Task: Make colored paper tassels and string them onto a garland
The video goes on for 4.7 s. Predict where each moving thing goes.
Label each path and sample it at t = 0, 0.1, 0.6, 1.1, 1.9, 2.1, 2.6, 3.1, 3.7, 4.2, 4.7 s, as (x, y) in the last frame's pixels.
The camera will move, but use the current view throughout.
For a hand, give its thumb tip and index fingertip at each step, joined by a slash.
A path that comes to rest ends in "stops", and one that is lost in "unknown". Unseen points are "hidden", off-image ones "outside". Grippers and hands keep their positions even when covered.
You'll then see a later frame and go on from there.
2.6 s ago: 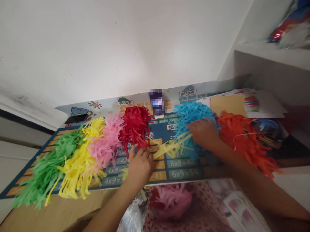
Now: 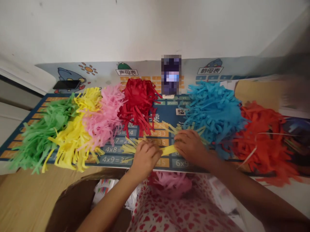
left hand: (160, 154)/(163, 152) (161, 157)/(164, 156) (164, 154)/(163, 154) (158, 156)/(159, 156) (155, 152)/(154, 155) (154, 152)/(153, 155) (162, 155)/(164, 154) (159, 152)/(161, 152) (156, 151)/(155, 153) (163, 154)/(165, 152) (165, 150)/(164, 152)
right hand: (177, 145)/(177, 147) (177, 149)/(176, 150) (173, 147)/(176, 149) (178, 146)/(178, 149) (176, 145)/(180, 146) (176, 144)/(180, 145) (176, 148)/(175, 150) (175, 145)/(178, 146) (176, 144)/(178, 146) (174, 148)/(174, 150) (170, 148)/(173, 150)

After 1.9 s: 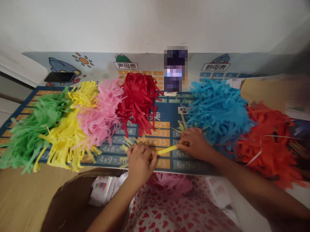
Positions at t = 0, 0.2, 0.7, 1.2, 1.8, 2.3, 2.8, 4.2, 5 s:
yellow fringed paper tassel: (167, 150) (167, 150) (169, 149) (168, 149) (167, 149) (168, 149) (169, 147) (177, 174) (174, 177)
left hand: (155, 153)/(154, 155) (154, 152)/(153, 155) (163, 156)/(165, 154) (160, 153)/(161, 152) (156, 151)/(155, 153) (163, 154)/(165, 153) (166, 150)/(165, 152) (178, 164)/(179, 162) (177, 157)/(176, 158)
right hand: (177, 145)/(181, 146) (177, 144)/(181, 145) (177, 149)/(176, 150) (176, 145)/(179, 147) (178, 144)/(180, 146) (175, 148)/(175, 150) (171, 149)/(174, 150) (181, 153)/(181, 154) (182, 155)/(181, 157)

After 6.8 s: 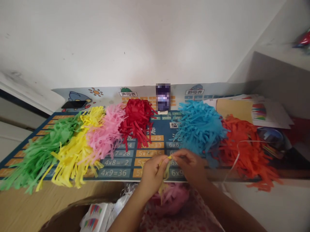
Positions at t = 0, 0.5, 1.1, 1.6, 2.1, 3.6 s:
yellow fringed paper tassel: (166, 173) (166, 169) (163, 172) (162, 176) (166, 177) (178, 177)
left hand: (167, 158)/(169, 165) (165, 161)/(167, 164) (167, 164)/(168, 166) (166, 159)/(164, 162) (168, 161)/(171, 161) (179, 164)/(179, 164)
right hand: (174, 155)/(172, 158) (173, 159)/(170, 159) (172, 159)/(174, 165) (168, 160)/(166, 161) (175, 157)/(172, 159) unknown

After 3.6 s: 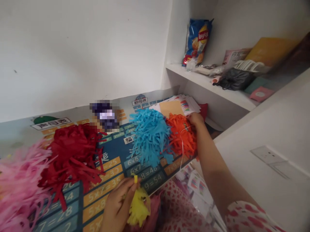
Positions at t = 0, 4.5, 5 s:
yellow fringed paper tassel: (138, 204) (144, 228) (144, 228)
left hand: (136, 188)/(138, 186) outside (84, 200)/(82, 198)

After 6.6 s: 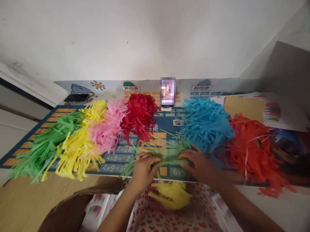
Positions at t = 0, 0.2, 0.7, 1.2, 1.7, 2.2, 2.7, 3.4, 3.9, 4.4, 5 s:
green fringed paper tassel: (169, 158) (170, 157) (169, 156) (169, 156) (172, 155) (169, 151) (167, 152) (167, 151) (169, 149) (168, 152) (167, 152)
left hand: (158, 163)/(161, 162) (161, 156)/(159, 160) (158, 154)/(157, 157) (159, 153)/(159, 148) (165, 166)/(162, 162) (160, 157)/(160, 157) (157, 152)/(155, 156) (158, 151)/(159, 150) (164, 153)/(161, 154) (156, 154)/(157, 156) (155, 151)/(154, 154)
right hand: (183, 162)/(179, 158) (180, 153)/(183, 159) (178, 150)/(182, 154) (180, 149)/(183, 149) (180, 159)/(180, 161) (179, 155)/(178, 155) (178, 149)/(183, 152) (178, 148)/(178, 149) (175, 149)/(176, 149) (180, 151)/(180, 153) (179, 149)/(183, 152)

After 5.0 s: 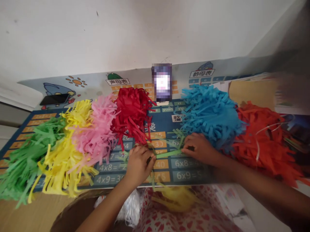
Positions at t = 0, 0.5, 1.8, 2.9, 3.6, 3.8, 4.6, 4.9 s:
green fringed paper tassel: (168, 154) (168, 154) (167, 154) (169, 151) (195, 216) (183, 205) (146, 181) (142, 177)
left hand: (154, 156)/(153, 158) (154, 155)/(153, 159) (157, 155)/(155, 157) (166, 155)/(166, 154) (170, 181)/(173, 178) (169, 177)/(171, 176) (133, 157)/(134, 159) (126, 153)/(124, 156)
right hand: (181, 149)/(186, 151) (182, 149)/(186, 151) (178, 149)/(181, 151) (173, 151)/(176, 152) (175, 184)/(177, 182) (172, 176)/(173, 173) (177, 114)/(174, 113) (191, 108)/(190, 108)

